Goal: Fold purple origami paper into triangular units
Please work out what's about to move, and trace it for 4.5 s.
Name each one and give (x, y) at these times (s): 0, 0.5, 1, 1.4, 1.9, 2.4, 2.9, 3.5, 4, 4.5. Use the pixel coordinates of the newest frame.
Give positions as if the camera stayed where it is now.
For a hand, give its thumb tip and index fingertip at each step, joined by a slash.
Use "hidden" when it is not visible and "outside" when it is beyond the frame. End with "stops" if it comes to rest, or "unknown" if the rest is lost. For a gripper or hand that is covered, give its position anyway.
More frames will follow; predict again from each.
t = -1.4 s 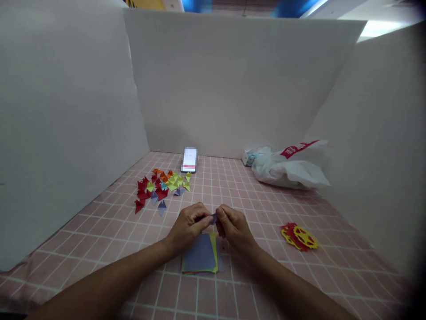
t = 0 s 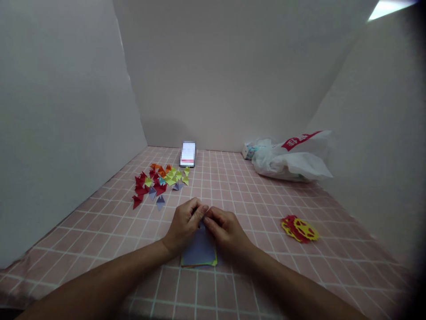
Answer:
small folded purple paper: (202, 221) (210, 211) (215, 218) (214, 216) (209, 211) (209, 210) (210, 210) (213, 214) (209, 205) (208, 214)
left hand: (207, 205)/(203, 216) (210, 208)/(205, 221) (217, 217)/(212, 222) (217, 217)/(212, 226) (208, 207)/(206, 217) (212, 212)/(206, 220) (215, 212)/(209, 215) (213, 211)/(210, 222) (211, 206)/(207, 209) (212, 208)/(207, 211)
right hand: (204, 218)/(208, 229) (211, 207)/(213, 218) (213, 205)/(217, 216) (215, 204)/(219, 216) (211, 207)/(214, 215) (212, 207)/(215, 215) (214, 206)/(218, 218) (214, 202)/(217, 216) (209, 209)/(213, 214) (209, 215)/(215, 222)

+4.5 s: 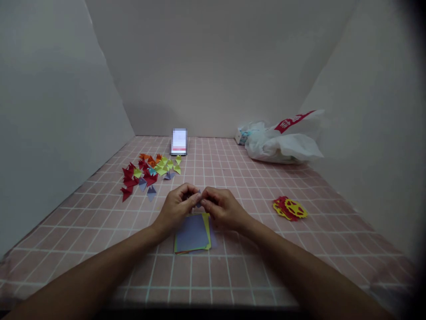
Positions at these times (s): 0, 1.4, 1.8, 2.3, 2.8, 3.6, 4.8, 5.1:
small folded purple paper: (199, 201) (204, 199) (203, 191) (200, 190) (201, 191) (202, 193) (200, 194) (201, 196)
left hand: (203, 195)/(198, 198) (208, 201)/(203, 209) (203, 193)/(202, 201) (201, 190)/(197, 196) (203, 192)/(199, 195) stops
right hand: (201, 202)/(207, 208) (204, 193)/(209, 206) (205, 189)/(208, 197) (203, 192)/(206, 198) (204, 194)/(208, 195) (209, 192)/(208, 194) (203, 194)/(202, 201) (202, 191)/(205, 197)

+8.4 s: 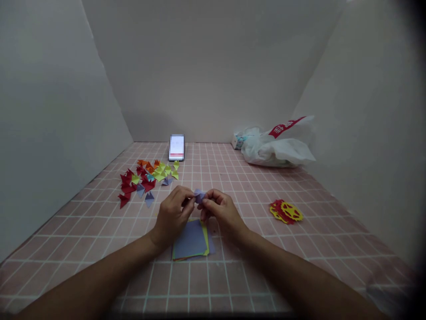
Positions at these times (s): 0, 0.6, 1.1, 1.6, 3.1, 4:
left hand: (192, 198)/(194, 201) (193, 199)/(194, 203) (192, 198)/(193, 199) (193, 200)/(197, 202) (192, 205)/(204, 200) (195, 199)/(194, 192)

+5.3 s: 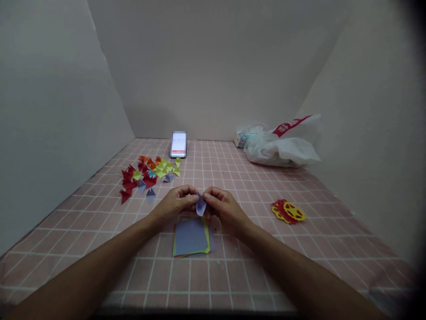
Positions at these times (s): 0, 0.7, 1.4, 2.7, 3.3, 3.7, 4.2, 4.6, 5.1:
small folded purple paper: (200, 205) (202, 210) (202, 211) (200, 197) (202, 197) (203, 194) (200, 199) stops
left hand: (202, 198)/(198, 197) (203, 201)/(198, 200) (198, 200)/(198, 203) (201, 204)/(194, 198) (200, 207)/(197, 201) (202, 200)/(197, 193) (202, 196)/(198, 196) (204, 197)/(200, 195) (201, 191)/(199, 196)

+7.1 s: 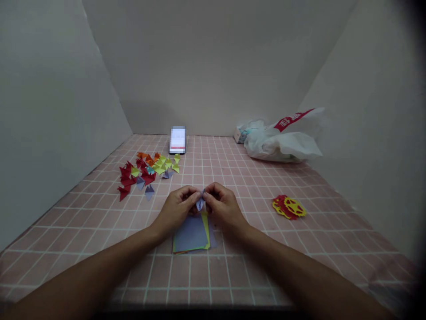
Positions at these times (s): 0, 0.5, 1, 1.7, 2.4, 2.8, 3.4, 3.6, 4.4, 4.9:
left hand: (204, 193)/(204, 198) (202, 195)/(203, 199) (202, 194)/(201, 200) (203, 196)/(200, 201) (202, 195)/(199, 202) (203, 196)/(199, 202) (203, 200)/(199, 205) (204, 199)/(198, 204) (201, 194)/(197, 197) (202, 193)/(198, 191)

